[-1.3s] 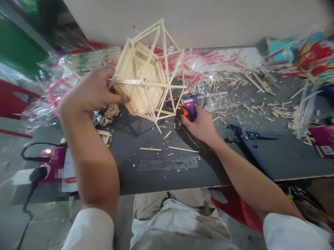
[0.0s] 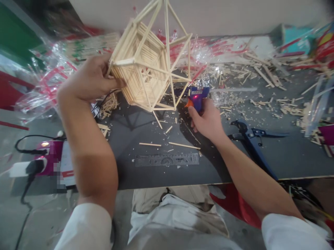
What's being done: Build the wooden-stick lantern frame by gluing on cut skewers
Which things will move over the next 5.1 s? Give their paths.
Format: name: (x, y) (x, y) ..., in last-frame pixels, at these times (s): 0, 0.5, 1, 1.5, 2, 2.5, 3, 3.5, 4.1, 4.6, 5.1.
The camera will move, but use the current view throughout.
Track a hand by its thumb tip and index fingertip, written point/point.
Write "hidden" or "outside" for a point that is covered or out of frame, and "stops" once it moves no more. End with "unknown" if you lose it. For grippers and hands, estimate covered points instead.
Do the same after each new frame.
wooden-stick lantern frame: (151, 61) (165, 69) (162, 61) (188, 61) (185, 63) (180, 63) (175, 90) (162, 88) (161, 84) stops
blue hot glue gun: (197, 97) (211, 106) stops
short cut skewer piece: hidden hidden hidden hidden hidden (160, 86) (150, 107) (144, 120) stops
left hand: (132, 88)/(131, 74) (134, 84)/(140, 76) (144, 71)/(140, 71) (171, 83)/(169, 67) (171, 86)/(171, 63) (154, 94)/(154, 72) (153, 115)/(152, 97) (145, 117)/(141, 99) (146, 117)/(140, 97) (146, 119)/(139, 102) (144, 118)/(135, 102)
right hand: (189, 107)/(194, 104) (187, 113)/(180, 109) (186, 118)/(185, 115) (174, 113)/(168, 104) (171, 109)/(168, 95) (162, 113)/(157, 113) (161, 120)/(155, 118) (158, 116)/(153, 114) stops

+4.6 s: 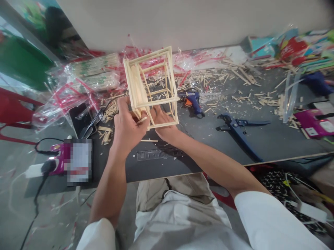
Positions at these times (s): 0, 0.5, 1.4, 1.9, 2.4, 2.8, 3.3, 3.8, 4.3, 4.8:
wooden-stick lantern frame: (151, 89) (151, 88) (146, 86) (144, 86) (146, 86) (145, 86) (146, 86) (144, 86) stops
short cut skewer piece: (141, 120) (141, 119) (137, 118) (135, 117) (136, 118) (135, 117) (135, 117) (134, 117) stops
left hand: (142, 116)/(136, 103) (141, 116)/(133, 104) (139, 114)/(130, 103) (137, 113)/(129, 103) (139, 113)/(130, 103) (138, 112)/(129, 103) (136, 112)/(129, 103) stops

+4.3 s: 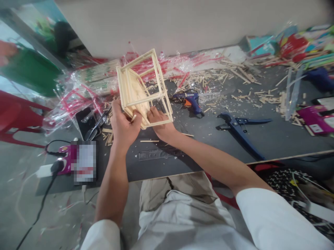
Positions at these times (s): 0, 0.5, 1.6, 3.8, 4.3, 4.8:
wooden-stick lantern frame: (144, 90) (143, 90) (147, 90) (143, 90) (164, 98) (160, 91)
short cut skewer piece: (134, 117) (133, 118) (138, 120) (118, 110) (124, 97) (115, 86)
left hand: (136, 113)/(128, 106) (136, 114)/(128, 106) (140, 115)/(132, 106) (127, 106)/(124, 110) (140, 93)/(137, 96) (137, 95)/(133, 94)
right hand: (153, 116)/(148, 115) (153, 116)/(148, 116) (155, 116)/(152, 116) (205, 123)/(203, 125) (192, 107)/(197, 109) (196, 104)/(198, 104)

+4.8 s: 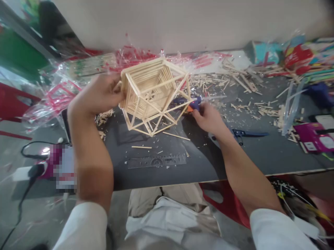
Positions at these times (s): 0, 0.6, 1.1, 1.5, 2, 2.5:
wooden-stick lantern frame: (156, 95) (133, 62) (147, 55) (147, 55) (149, 61) (150, 63)
blue hot glue gun: (194, 104) (196, 102) (193, 104) (191, 106) (188, 108) (188, 108)
short cut skewer piece: (105, 87) (94, 72) (117, 70) (115, 74) (117, 77) (117, 77)
left hand: (130, 98)/(126, 96) (122, 71)/(111, 79) (122, 64)/(113, 78) (124, 57)/(110, 77) (127, 60)/(111, 78) (130, 60)/(113, 80)
right hand: (194, 111)/(196, 110) (186, 110)/(196, 109) unknown

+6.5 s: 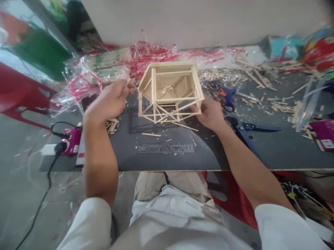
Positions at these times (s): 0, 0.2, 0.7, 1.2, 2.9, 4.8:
short cut skewer piece: (128, 83) (132, 103) hidden hidden hidden hidden
left hand: (128, 90)/(135, 91) (133, 107)/(138, 109) unknown
right hand: (189, 108)/(194, 109) (190, 109)/(192, 111) (188, 111)/(187, 113) (186, 110)/(183, 110) (176, 107)/(174, 105) unknown

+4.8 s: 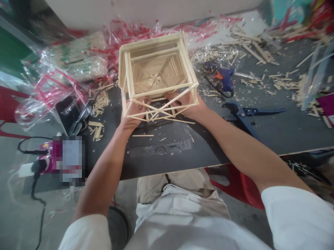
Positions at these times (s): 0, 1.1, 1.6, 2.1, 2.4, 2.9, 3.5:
left hand: (149, 102)/(150, 102) (144, 105)/(142, 104) (144, 101)/(140, 107) stops

